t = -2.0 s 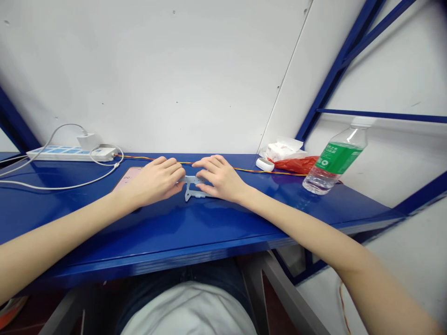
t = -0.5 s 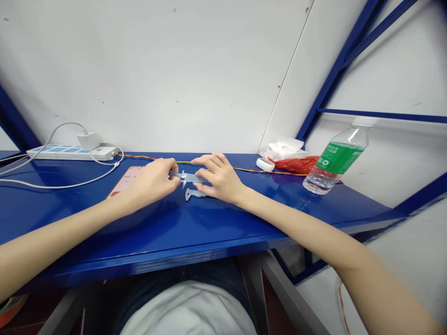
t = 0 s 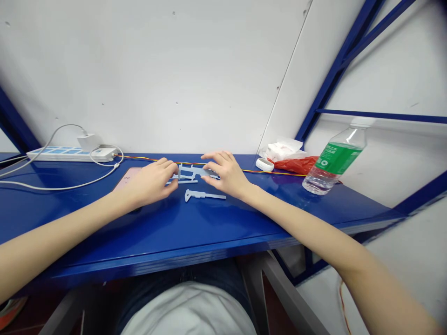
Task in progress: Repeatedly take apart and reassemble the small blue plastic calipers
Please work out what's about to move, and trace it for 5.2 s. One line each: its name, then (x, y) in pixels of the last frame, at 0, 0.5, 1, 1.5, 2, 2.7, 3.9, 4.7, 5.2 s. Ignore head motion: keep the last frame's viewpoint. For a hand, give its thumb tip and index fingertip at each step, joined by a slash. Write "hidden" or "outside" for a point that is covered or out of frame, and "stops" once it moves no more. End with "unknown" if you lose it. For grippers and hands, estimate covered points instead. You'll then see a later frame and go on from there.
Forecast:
light blue plastic caliper: (198, 171) (197, 184) (195, 193) (199, 194) stops
light blue plastic caliper: (186, 182) (181, 184) (183, 188) (184, 186) (182, 172) (187, 173) (194, 178) (196, 173) (197, 187)
left hand: (175, 179)/(175, 178) (173, 187)/(172, 185) (169, 186)/(168, 191) (171, 185)/(169, 188) (168, 171)/(166, 175) (175, 172)/(171, 174) (182, 178)/(182, 173) (173, 174)/(171, 177) (169, 180)/(172, 174)
right hand: (203, 175)/(204, 173) (199, 189)/(204, 187) (197, 193)/(200, 193) (217, 177)/(222, 180) (218, 169)/(218, 173) (208, 169)/(206, 172) (200, 179)/(201, 178) (202, 177)/(206, 177) (200, 189)/(204, 189)

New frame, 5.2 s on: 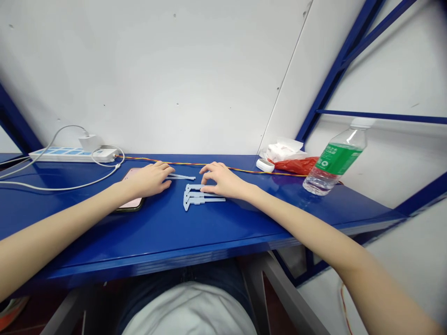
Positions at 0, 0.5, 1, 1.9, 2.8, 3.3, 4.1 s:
light blue plastic caliper: (180, 176) (176, 178) (182, 173) (187, 172) (196, 170) (193, 178) (195, 170)
left hand: (170, 180)/(173, 175) (167, 177)/(166, 181) (169, 174)/(166, 175) (172, 173)/(168, 173) (180, 178)/(175, 172) (181, 180)/(180, 178) (170, 172)/(169, 176)
right hand: (200, 189)/(204, 189) (222, 174)/(224, 176) (218, 170)/(217, 174) (213, 167)/(210, 170) (205, 173)/(206, 172) (197, 179)/(199, 178) (202, 174)/(204, 174)

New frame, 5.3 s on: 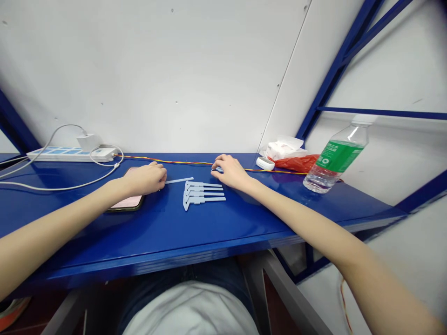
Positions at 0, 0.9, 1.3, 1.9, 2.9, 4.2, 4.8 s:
light blue plastic caliper: (179, 181) (183, 175) (185, 173) (186, 171) (195, 169) (196, 174) (198, 180)
left hand: (162, 181)/(161, 185) (168, 176)/(166, 177) (170, 172)/(167, 174) (170, 172)/(167, 172) (181, 179)/(175, 175) (180, 182)/(178, 185) (175, 179)/(171, 182)
right hand: (213, 172)/(212, 171) (212, 177)/(212, 176) (210, 174)/(209, 173) (210, 172)/(209, 171) (202, 173)/(203, 172) (199, 179)/(201, 177) (203, 176)/(202, 179)

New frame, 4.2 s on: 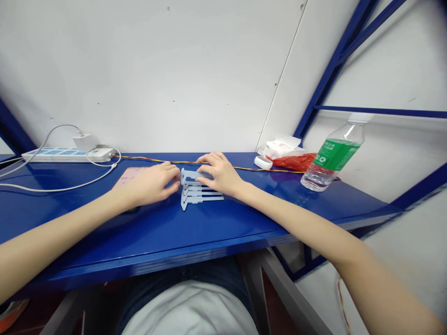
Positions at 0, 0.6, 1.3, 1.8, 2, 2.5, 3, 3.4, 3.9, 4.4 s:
light blue plastic caliper: (196, 183) (196, 183) (196, 183) (196, 183) (196, 183) (196, 183) (196, 183) (194, 184) (196, 174) (183, 168)
light blue plastic caliper: (193, 174) (196, 179) (198, 176) (203, 174) (202, 171) (193, 172) (181, 168) (179, 178) stops
left hand: (178, 182)/(175, 184) (173, 178)/(169, 182) (170, 178)/(167, 182) (170, 175)/(167, 179) (171, 173)/(168, 176) (185, 172)/(178, 181) (166, 167)/(160, 175) (167, 173)/(164, 175) (180, 174)/(178, 180) (168, 167)/(161, 175)
right hand: (197, 178)/(199, 176) (201, 176)/(200, 179) (201, 177)/(200, 178) (209, 175)/(209, 176) (208, 172)/(206, 172) (193, 178)/(193, 174) (209, 173)/(210, 172) (193, 184)/(195, 184) (196, 178)/(198, 177) (207, 173)/(208, 171)

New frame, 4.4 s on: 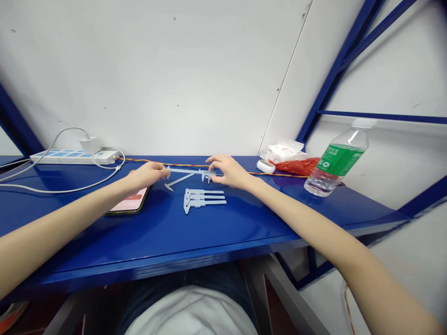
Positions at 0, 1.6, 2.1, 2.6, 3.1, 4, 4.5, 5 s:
light blue plastic caliper: (200, 203) (200, 203) (200, 203) (200, 203) (200, 203) (191, 173) (188, 188) (189, 187)
light blue plastic caliper: (200, 197) (200, 197) (197, 192) (197, 179) (185, 179) hidden hidden hidden
light blue plastic caliper: (200, 192) (186, 174) hidden hidden hidden hidden hidden hidden
left hand: (172, 171)/(165, 178) (171, 174)/(163, 180) (175, 179)/(170, 184) (189, 180)/(179, 188) (170, 177)/(161, 184) (179, 173)/(170, 181) (177, 182)/(173, 178) (178, 187)/(176, 187)
right hand: (210, 176)/(211, 175) (212, 179)/(212, 177) (196, 195)/(200, 195) (201, 182)/(202, 180) (207, 189)/(206, 182) (212, 180)/(213, 177) (211, 183)/(211, 178) (213, 190)/(209, 184)

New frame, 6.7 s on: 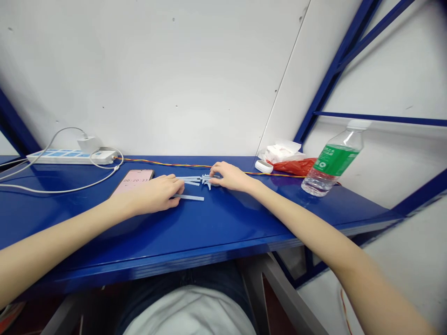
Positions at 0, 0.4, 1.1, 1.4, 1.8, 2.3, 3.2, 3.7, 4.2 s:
light blue plastic caliper: (190, 197) (190, 188) (187, 176) (193, 180) (193, 177) (197, 180) (193, 179) (197, 183) (200, 196)
left hand: (177, 198)/(177, 198) (178, 189)/(174, 191) (174, 177)/(170, 177) (182, 182)/(176, 183) (180, 179)/(178, 172) (185, 189)/(181, 186) (173, 180)/(179, 175) (181, 187)/(181, 186) (174, 182)/(173, 180)
right hand: (210, 181)/(210, 179) (211, 178)/(212, 177) (207, 179)/(207, 176) (199, 184)/(198, 180) (200, 181)/(201, 177) (198, 183)/(200, 179) (198, 182)/(199, 179) (199, 190)/(203, 185) (210, 187)/(210, 182)

